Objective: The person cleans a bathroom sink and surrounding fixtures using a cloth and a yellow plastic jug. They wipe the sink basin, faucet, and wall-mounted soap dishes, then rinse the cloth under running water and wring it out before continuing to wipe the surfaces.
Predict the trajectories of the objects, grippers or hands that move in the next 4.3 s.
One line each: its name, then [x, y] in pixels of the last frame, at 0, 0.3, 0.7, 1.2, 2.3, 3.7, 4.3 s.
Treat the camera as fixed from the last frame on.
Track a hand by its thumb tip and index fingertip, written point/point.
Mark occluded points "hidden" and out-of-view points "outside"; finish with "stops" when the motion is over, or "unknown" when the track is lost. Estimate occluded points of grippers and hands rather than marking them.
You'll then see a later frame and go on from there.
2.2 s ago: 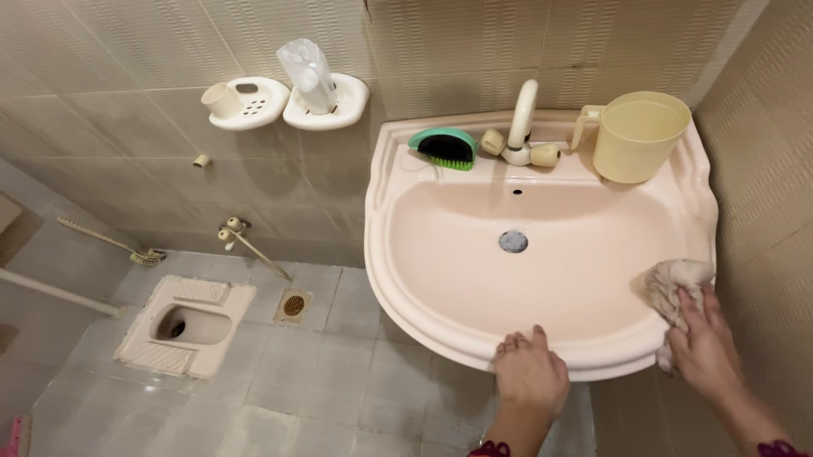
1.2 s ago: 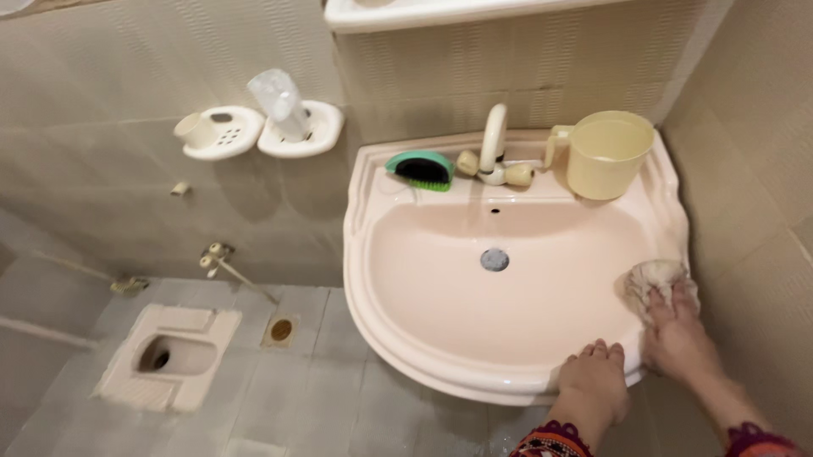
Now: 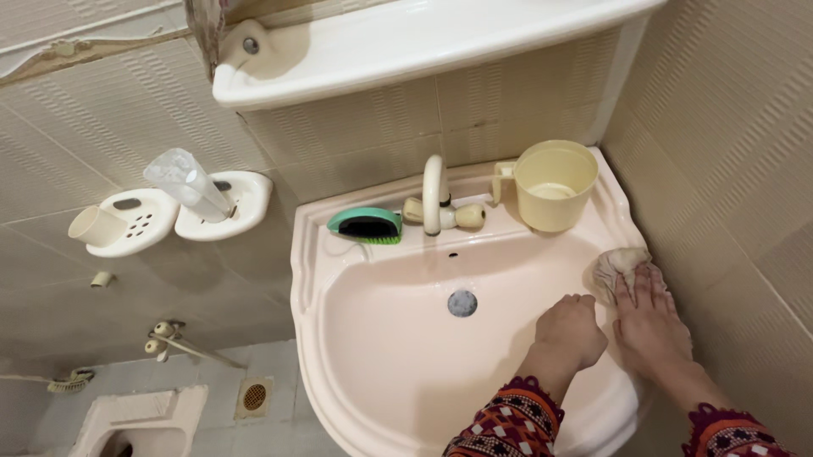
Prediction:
crumpled off-white cloth: [622, 272] [612, 240] [603, 227] [602, 222] [593, 178] [562, 205] [542, 204]
yellow plastic jug: [555, 185] [555, 185] [553, 183] [546, 185] [528, 181] [549, 258] [533, 287]
left hand: [591, 327]/[589, 311] [583, 276]/[572, 244] [570, 227]/[545, 188] [554, 209]/[545, 203] [537, 199]/[524, 195] [543, 287]/[532, 276] [528, 314]/[514, 301]
right hand: [622, 318]/[623, 274] [615, 286]/[614, 244] [606, 267]/[607, 228] [606, 263]/[607, 225] [583, 210]/[575, 188] [570, 236]/[555, 211] [539, 230]/[532, 193]

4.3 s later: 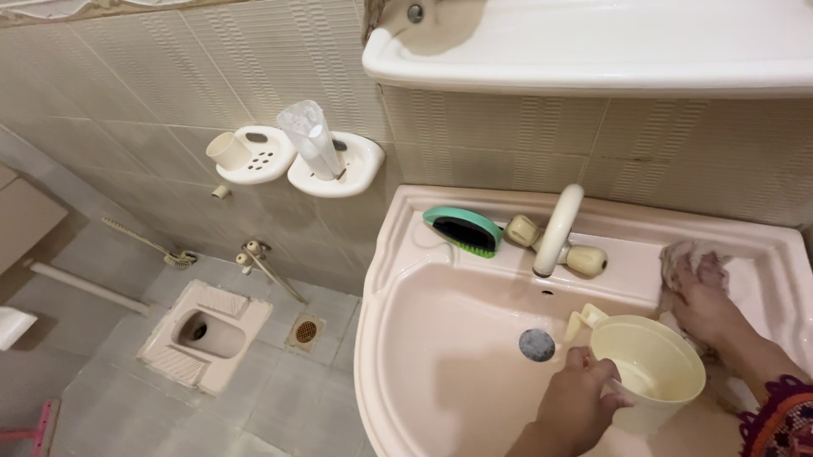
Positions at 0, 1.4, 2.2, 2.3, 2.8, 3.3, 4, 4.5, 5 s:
crumpled off-white cloth: [690, 269] [620, 272] [767, 329] [793, 324] outside outside outside outside outside
yellow plastic jug: [644, 369] [647, 378] [687, 339] [702, 326] [802, 215] outside outside outside outside
left hand: [631, 407]/[616, 382] [620, 418]/[614, 389] [678, 377]/[650, 343] [691, 365]/[662, 329] outside/[752, 196] outside outside outside outside
right hand: [673, 298]/[682, 252] [654, 322]/[599, 284] [772, 315]/[747, 288] [793, 306]/[770, 277] outside outside outside outside outside

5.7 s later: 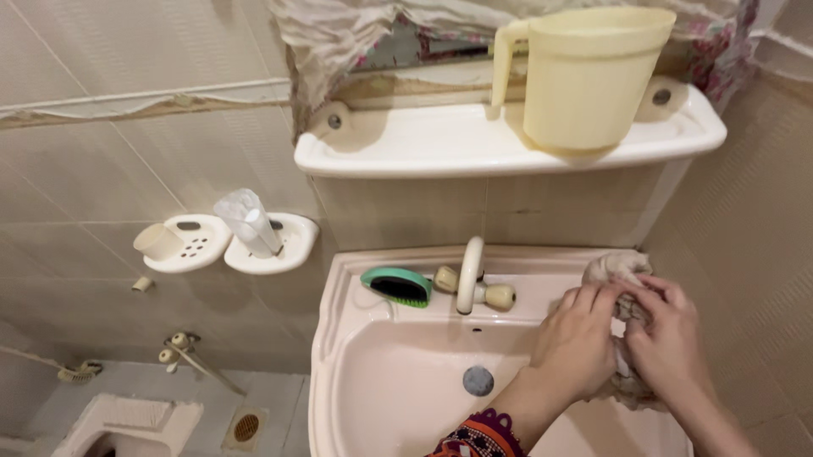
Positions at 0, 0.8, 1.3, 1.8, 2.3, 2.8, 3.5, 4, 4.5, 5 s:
crumpled off-white cloth: [622, 298] [595, 284] [533, 287] [573, 290] [604, 299] [560, 399] [449, 250] [463, 264] [468, 257] [520, 356]
left hand: [608, 338]/[619, 290] [563, 354]/[559, 315] [542, 355]/[534, 323] [537, 366]/[533, 332] [522, 373]/[518, 342] [523, 346]/[524, 326] [441, 280]/[433, 280] [469, 283]/[452, 258] [499, 338]/[478, 305] [525, 393]/[511, 372]
right hand: [640, 317]/[621, 281] [569, 329]/[590, 289] [545, 338]/[529, 298] [584, 324]/[577, 290] [594, 354]/[610, 322] [567, 371]/[557, 354] [444, 279]/[441, 263] [471, 229]/[459, 234] [468, 285]/[474, 242] [524, 356]/[503, 335]

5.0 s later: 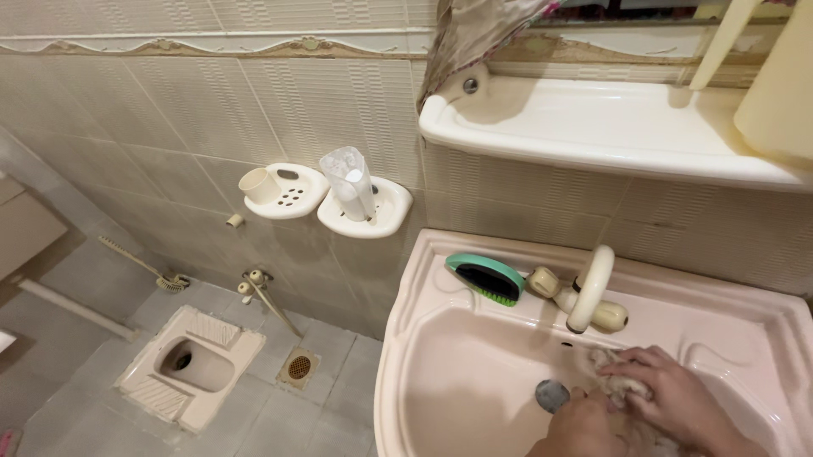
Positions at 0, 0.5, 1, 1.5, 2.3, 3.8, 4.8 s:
crumpled off-white cloth: [622, 391] [614, 319] [607, 445] [651, 454] outside outside outside
left hand: [624, 435]/[606, 406] [604, 426]/[589, 398] [586, 432]/[574, 410] outside outside outside outside
right hand: [629, 393]/[605, 362] [633, 353]/[602, 304] [628, 446]/[608, 420] outside outside outside outside

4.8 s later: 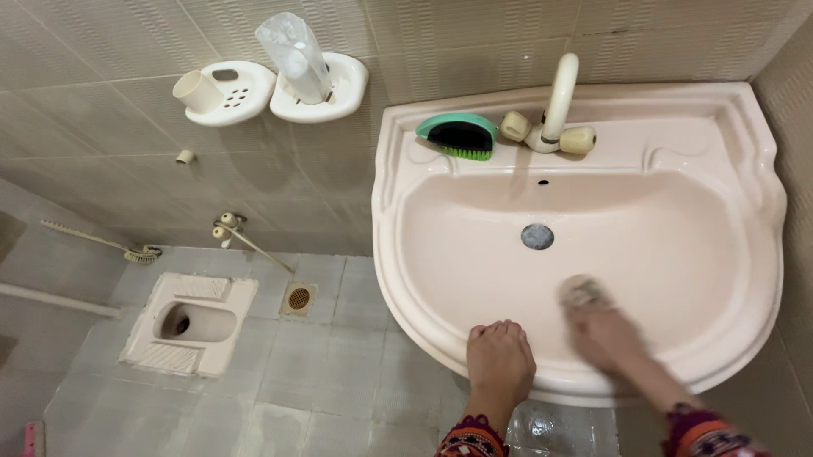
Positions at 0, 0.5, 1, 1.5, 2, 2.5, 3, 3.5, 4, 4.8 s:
crumpled off-white cloth: [583, 298] [532, 307] [525, 302] [529, 297] [485, 265] [512, 265] [464, 215] [530, 274] [567, 274] [597, 234]
left hand: [524, 332]/[516, 336] [593, 333]/[555, 301] [520, 335]/[517, 318] [539, 331]/[540, 313] [465, 283]/[471, 276] [500, 293]/[506, 283] [462, 254]/[458, 227] [548, 321]/[544, 313] [576, 321]/[583, 302] [626, 282]/[621, 253]
right hand: [579, 317]/[575, 307] [604, 328]/[594, 305] [582, 343]/[578, 321] [579, 343]/[577, 320] [583, 345]/[580, 321] [580, 344]/[578, 321] [581, 342]/[580, 319] [583, 341]/[584, 318] [645, 312]/[645, 288] [688, 304]/[690, 259]

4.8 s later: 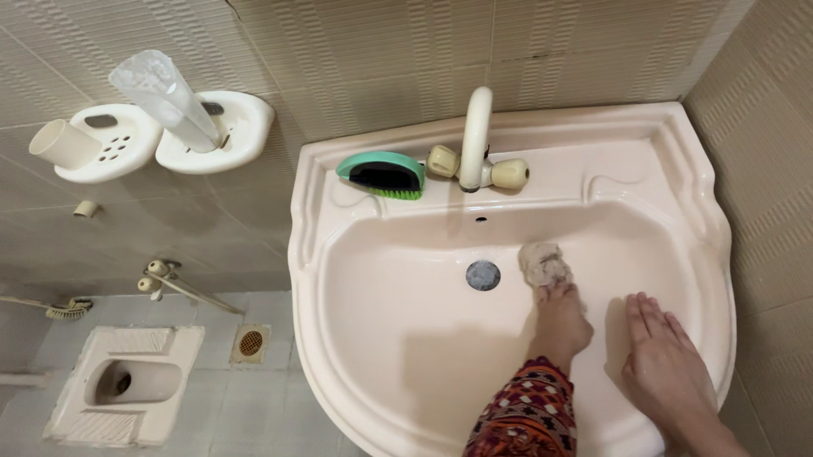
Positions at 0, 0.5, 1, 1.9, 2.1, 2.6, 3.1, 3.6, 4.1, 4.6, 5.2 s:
crumpled off-white cloth: [545, 268] [623, 308] [606, 367] [478, 346] [566, 360] [519, 373] [411, 338] [402, 340] [418, 310] [437, 263] [509, 257]
left hand: [579, 321]/[572, 288] [625, 368]/[640, 340] [592, 412]/[621, 391] [508, 386]/[502, 366] [579, 415]/[587, 380] [514, 426]/[534, 408] [408, 387]/[407, 375] [404, 395]/[407, 360] [420, 362]/[410, 317] [444, 301]/[434, 272] [518, 300]/[522, 263]
right hand: [641, 352]/[639, 300] [630, 356]/[665, 290] [627, 330]/[633, 308] [625, 337]/[620, 331] [622, 335]/[620, 323] [611, 326]/[610, 324] [475, 374]/[492, 350] [473, 380]/[492, 355] [465, 380]/[486, 354] [470, 390]/[489, 359] [502, 398]/[503, 369]

